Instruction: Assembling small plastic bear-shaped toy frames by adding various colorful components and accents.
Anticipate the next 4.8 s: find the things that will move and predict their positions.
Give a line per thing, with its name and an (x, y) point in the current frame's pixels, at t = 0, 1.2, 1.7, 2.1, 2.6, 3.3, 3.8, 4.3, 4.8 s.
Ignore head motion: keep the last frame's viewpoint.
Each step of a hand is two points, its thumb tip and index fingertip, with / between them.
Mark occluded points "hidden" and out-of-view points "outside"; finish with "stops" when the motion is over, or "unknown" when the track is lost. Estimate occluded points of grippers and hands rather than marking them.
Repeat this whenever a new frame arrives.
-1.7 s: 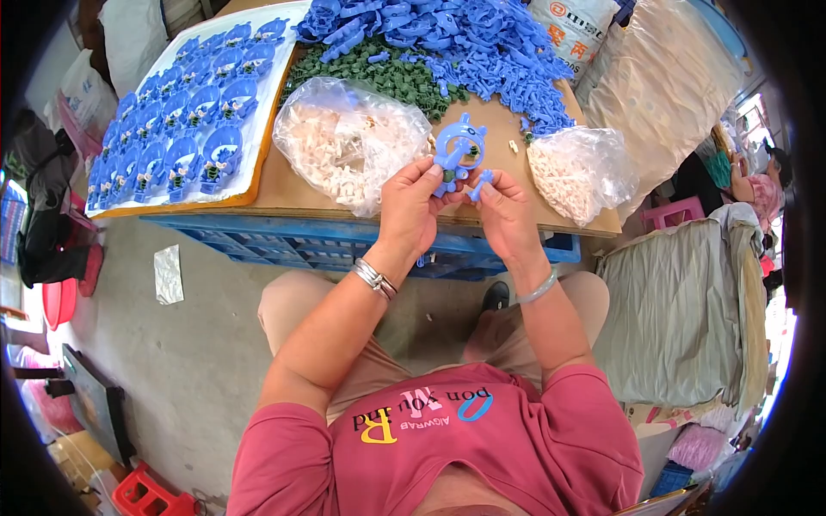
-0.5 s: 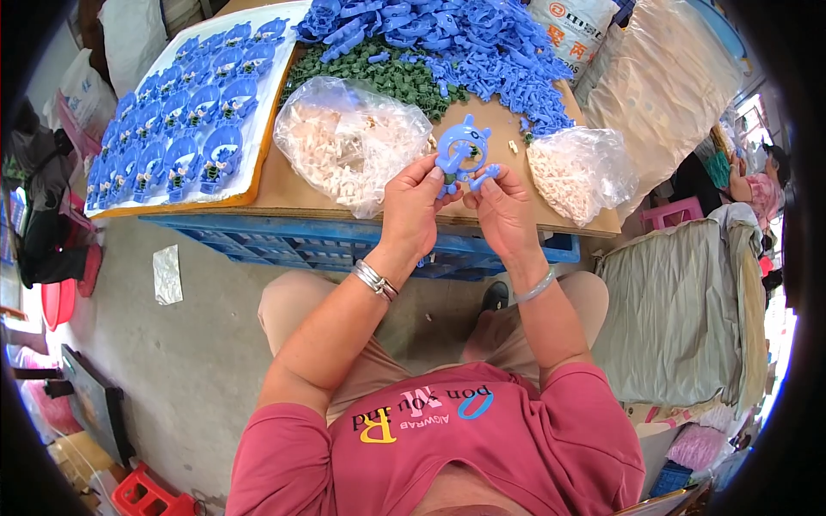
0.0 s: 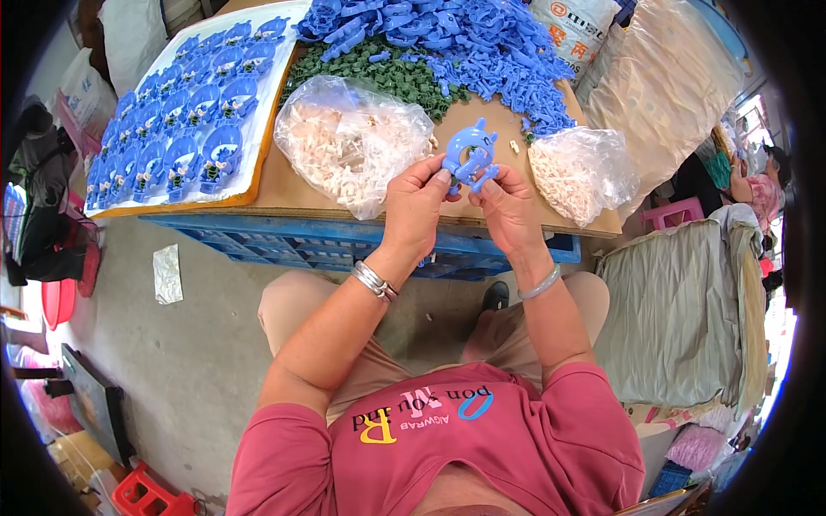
blue bear-shaped toy frame: (469, 155) (465, 154) (468, 154) (470, 157) (468, 162) (459, 138) stops
right hand: (488, 182)/(482, 172) (484, 181)/(483, 160) (485, 176)/(485, 150) (489, 179)/(476, 157) (485, 182)/(474, 163) (484, 175)/(471, 166) (483, 176)/(471, 166) (483, 174)/(478, 154) (482, 173)/(481, 150)

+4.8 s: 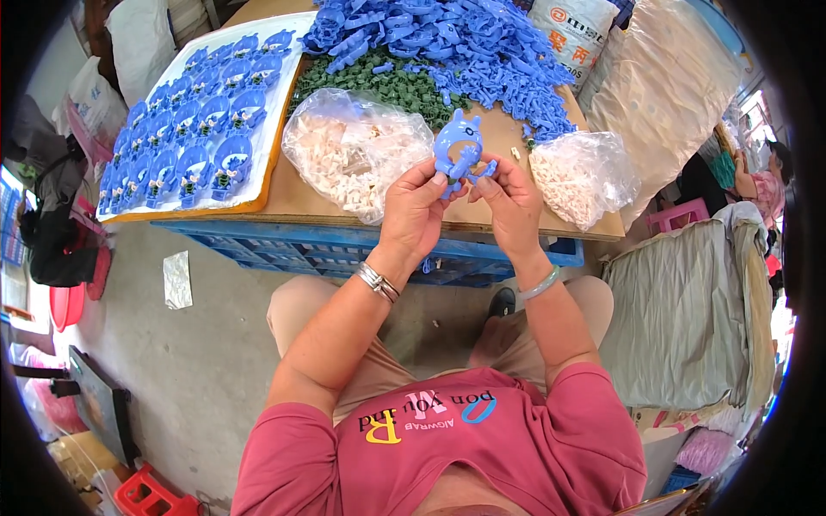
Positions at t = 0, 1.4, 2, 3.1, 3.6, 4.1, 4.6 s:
blue bear-shaped toy frame: (457, 148) (462, 152) (458, 157) (491, 164) (317, 68) (157, 54) (173, 64)
left hand: (441, 174)/(448, 157) (450, 179)/(455, 157) (450, 184)/(455, 163) (464, 193)/(468, 166) (310, 102)/(304, 82) (162, 63)/(153, 62) (165, 71)/(165, 70)
right hand: (482, 180)/(481, 157) (485, 177)/(483, 160) (476, 176)/(473, 162) (492, 172)/(476, 165) (504, 183)/(498, 174) (517, 207)/(513, 201) (527, 218)/(523, 208)

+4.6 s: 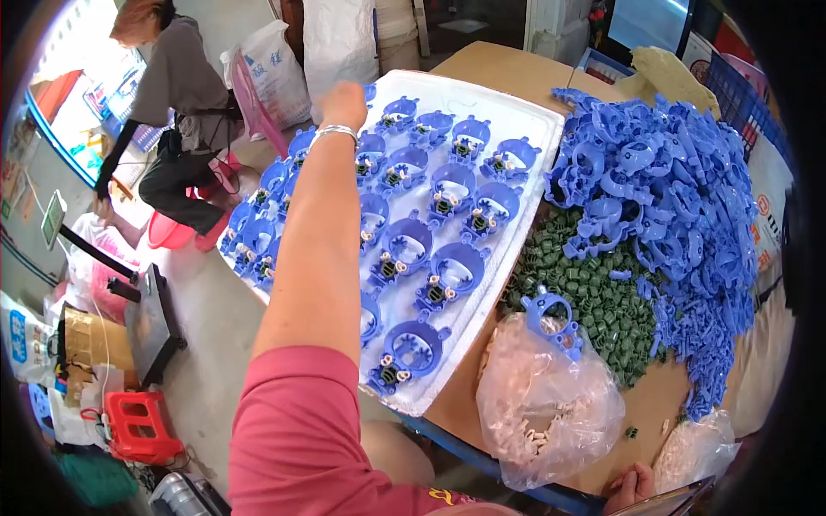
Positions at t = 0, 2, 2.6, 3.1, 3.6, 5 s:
blue bear-shaped toy frame: hidden hidden (666, 241) (632, 449) (591, 486) (602, 480)
small dark green plastic insert: (631, 432) (631, 432) (631, 432) (631, 432) (631, 432) (603, 513)
left hand: (356, 99)/(356, 97) outside (585, 513)/(588, 502) (600, 438)/(625, 443) (573, 441)/(611, 454) (591, 468)/(612, 463)
right hand: (628, 474)/(633, 461) (672, 339)/(673, 327) (665, 254)/(671, 247) (636, 476)/(638, 475) (605, 505)/(602, 505) (611, 492)/(618, 486)

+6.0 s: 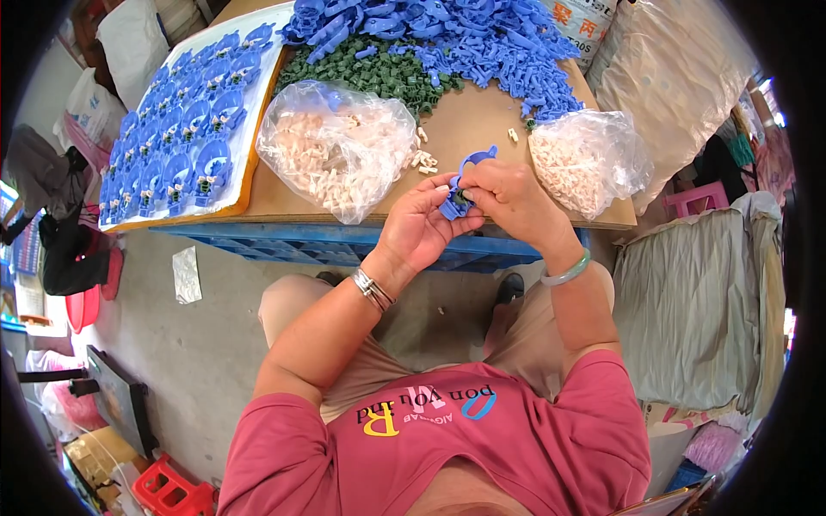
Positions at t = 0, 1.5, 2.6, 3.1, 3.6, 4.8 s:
blue bear-shaped toy frame: (463, 184) (456, 168) (458, 205) (459, 154) (454, 158) (445, 172)
small dark green plastic insert: (461, 199) (448, 191) hidden hidden (448, 183) (441, 183)
small cream plastic clip: hidden hidden hidden hidden (465, 136) (372, 116)
left hand: (441, 185)/(459, 176) (432, 170)/(444, 168) (443, 168)/(461, 162) (420, 161)/(443, 160) (430, 164)/(451, 161) (427, 165)/(444, 160)
right hand: (476, 193)/(471, 186) (483, 187)/(483, 173) (368, 167)/(370, 166) (353, 175)/(353, 173) (466, 118)/(458, 113) (377, 108)/(368, 104)

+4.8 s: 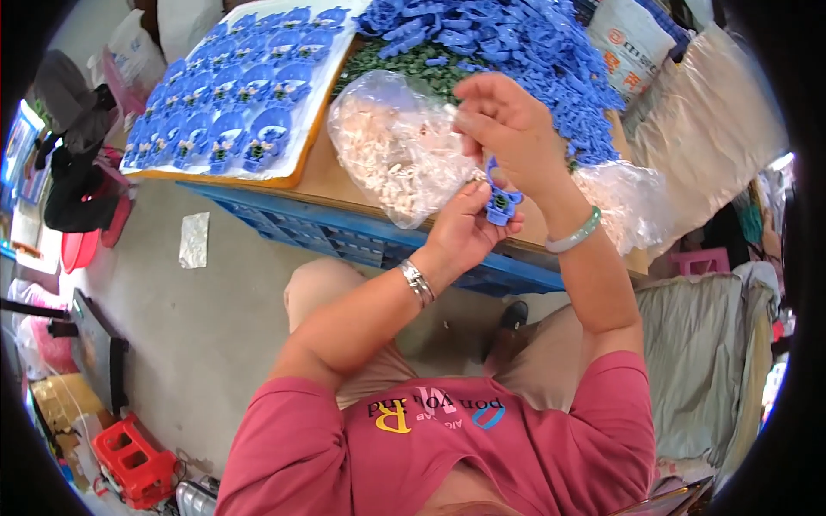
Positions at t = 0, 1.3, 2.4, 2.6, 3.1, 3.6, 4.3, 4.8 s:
blue bear-shaped toy frame: (501, 193) (535, 198) (539, 199) stops
small dark green plastic insert: (501, 203) (523, 230) hidden hidden hidden hidden hidden hidden
small cream plastic clip: (460, 125) (528, 217) (530, 219) stops
left hand: (486, 183)/(502, 182) (515, 215)/(528, 194) (516, 218)/(530, 196) (515, 218)/(530, 198) (520, 224)/(535, 200) (520, 222)/(535, 205) (520, 222)/(536, 205) (515, 222)/(529, 195)
right hand: (467, 120)/(458, 113) (537, 223)/(539, 218) (538, 229)/(544, 224) (538, 231)/(545, 228) (541, 231)/(548, 228) (543, 235)/(546, 223) (546, 235)/(548, 229) (542, 234)/(546, 232)

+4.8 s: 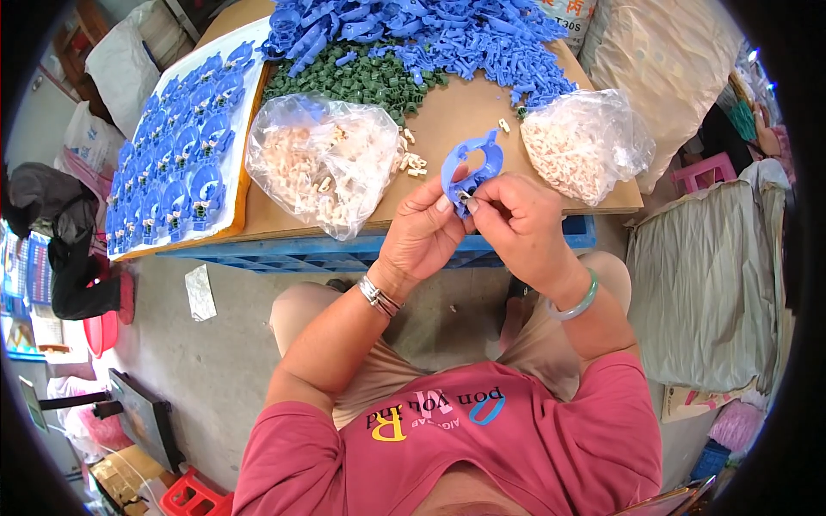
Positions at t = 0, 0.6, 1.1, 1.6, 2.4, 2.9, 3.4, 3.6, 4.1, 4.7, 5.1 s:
small cream plastic clip: (465, 197) (460, 201) (460, 196) (458, 191) (452, 186) (456, 187) (459, 188) (458, 187) stops
left hand: (448, 201)/(458, 165) (442, 202)/(455, 169) (444, 193)/(458, 166) (439, 184)/(453, 163) (429, 172)/(462, 174) (449, 185)/(465, 175) (448, 184)/(465, 170) (447, 181)/(460, 162) (448, 186)/(461, 165) (450, 187)/(462, 162) (444, 184)/(452, 154)
right hand: (479, 205)/(482, 202) (473, 206)/(475, 206) (471, 197)/(476, 197) (465, 193)/(466, 198) (513, 156)/(512, 133) (502, 167)/(500, 157) (504, 156)/(506, 139) (479, 193)/(474, 185) (471, 190)/(473, 189) (476, 192)/(473, 186) (476, 188)/(474, 182)

